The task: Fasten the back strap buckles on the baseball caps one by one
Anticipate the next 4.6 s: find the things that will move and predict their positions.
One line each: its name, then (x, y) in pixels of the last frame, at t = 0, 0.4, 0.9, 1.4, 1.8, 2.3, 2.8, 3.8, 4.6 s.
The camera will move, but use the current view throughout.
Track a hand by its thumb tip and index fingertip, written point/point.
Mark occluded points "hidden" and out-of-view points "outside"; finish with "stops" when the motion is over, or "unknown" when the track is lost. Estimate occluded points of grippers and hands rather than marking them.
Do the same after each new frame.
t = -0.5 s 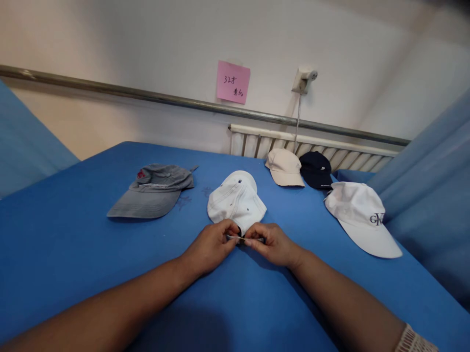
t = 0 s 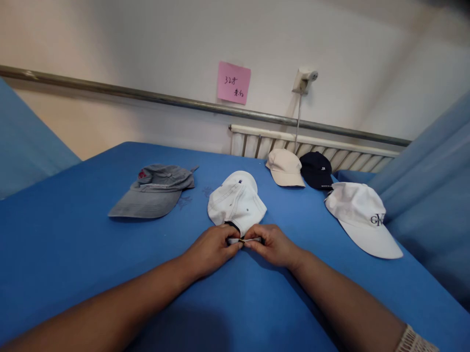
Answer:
left hand: (241, 245)/(242, 245) (243, 243)/(243, 244) (242, 244)/(242, 244) (244, 233)/(239, 239) (244, 228)/(237, 235) (243, 228)/(237, 234) (240, 225)/(231, 233) (244, 242)/(244, 240) (241, 238)/(240, 235)
right hand: (247, 245)/(244, 244) (248, 244)/(242, 245) (246, 246)/(248, 247) (252, 231)/(251, 231) (248, 239)/(245, 227) (247, 241)/(245, 228) (252, 232)/(247, 225) (245, 247)/(244, 238) (246, 243)/(244, 237)

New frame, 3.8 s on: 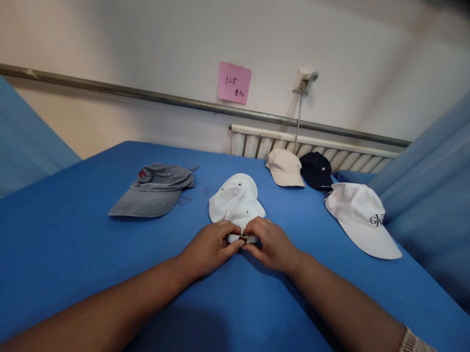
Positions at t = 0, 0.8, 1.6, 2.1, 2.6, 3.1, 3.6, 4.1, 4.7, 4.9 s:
left hand: (243, 242)/(244, 240) (241, 237)/(239, 235) (231, 236)/(236, 238) (240, 234)/(238, 240) (240, 234)/(237, 241) (241, 236)/(237, 232) (243, 236)/(238, 233) (243, 234)/(237, 232) (245, 235)/(240, 232) (245, 234)/(242, 235)
right hand: (244, 246)/(244, 237) (246, 243)/(243, 237) (250, 238)/(248, 231) (249, 238)/(249, 231) (247, 241)/(246, 235) (249, 237)/(246, 226) (247, 250)/(250, 234) (245, 246)/(249, 242) (246, 241)/(249, 237) (248, 237)/(250, 232)

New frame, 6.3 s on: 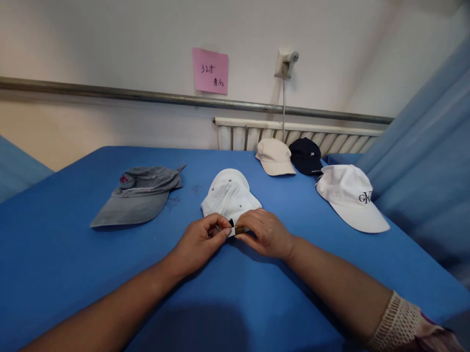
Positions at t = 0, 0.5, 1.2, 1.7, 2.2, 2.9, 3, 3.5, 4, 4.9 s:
pale blue-white baseball cap with small dark logo: (230, 198) (229, 198) (229, 198) (229, 197) (230, 198) (224, 190) (221, 188) (217, 191) (220, 192) (225, 193)
left hand: (233, 230)/(230, 233) (234, 232)/(231, 234) (232, 231)/(228, 231) (237, 235)/(230, 228) (236, 233)/(229, 228) (228, 211)/(223, 205) (219, 206)/(216, 202) (219, 213)/(217, 207) (222, 220)/(219, 211) (226, 228)/(223, 214)
right hand: (237, 238)/(238, 232) (235, 240)/(237, 235) (235, 240)/(236, 235) (232, 243)/(234, 237) (259, 203)/(256, 205) (264, 199)/(261, 208) (247, 209)/(247, 218) (233, 217)/(234, 210) (227, 217)/(229, 213) (229, 219)/(230, 213)

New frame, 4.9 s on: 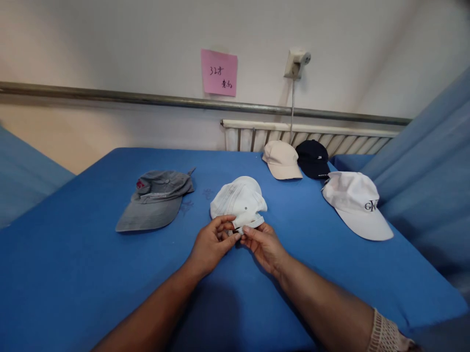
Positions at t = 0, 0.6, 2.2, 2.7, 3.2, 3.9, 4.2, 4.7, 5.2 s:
left hand: (241, 236)/(236, 220) (241, 235)/(235, 220) (243, 236)/(236, 223) (238, 231)/(233, 221) (238, 230)/(232, 222) (244, 234)/(237, 224) (242, 233)/(235, 223) (242, 233)/(234, 227) (241, 233)/(236, 234)

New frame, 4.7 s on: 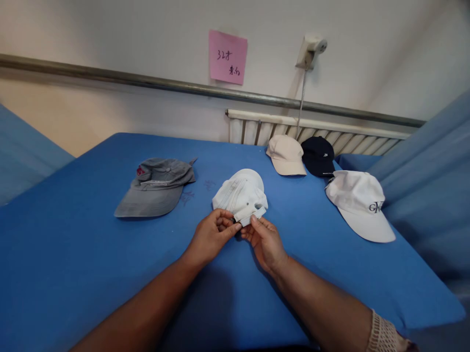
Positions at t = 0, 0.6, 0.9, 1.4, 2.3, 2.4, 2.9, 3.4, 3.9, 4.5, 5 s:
left hand: (243, 226)/(234, 219) (241, 226)/(236, 227) (242, 226)/(236, 227) (242, 225)/(234, 229) (238, 221)/(237, 219) (235, 216)/(232, 216) (242, 224)/(237, 215) (224, 213)/(224, 207) (220, 211)/(221, 206) (226, 212)/(227, 207) (225, 212)/(226, 207)
right hand: (251, 216)/(246, 219) (240, 226)/(240, 219) (240, 226)/(241, 217) (240, 225)/(241, 219) (256, 210)/(248, 222) (254, 211)/(246, 222) (249, 214)/(243, 221) (244, 220)/(248, 219) (245, 211)/(239, 208) (242, 211)/(238, 208) (243, 218)/(238, 209)

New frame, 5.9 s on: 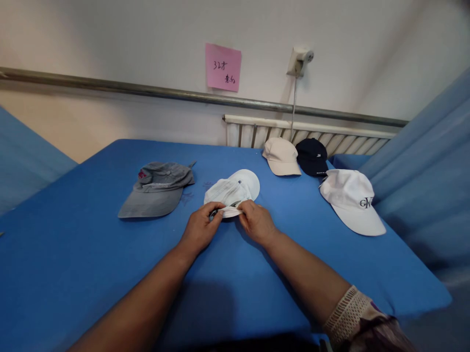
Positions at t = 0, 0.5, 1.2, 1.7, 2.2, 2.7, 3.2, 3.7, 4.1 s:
left hand: (224, 213)/(227, 208) (232, 217)/(232, 220) (231, 215)/(230, 220) (230, 227)/(232, 227) (231, 216)/(229, 218) (226, 220)/(222, 229) (232, 220)/(226, 228) (227, 219)/(225, 227) (225, 217)/(223, 226)
right hand: (242, 215)/(237, 212) (236, 218)/(237, 221) (236, 219)/(235, 218) (240, 224)/(238, 222) stops

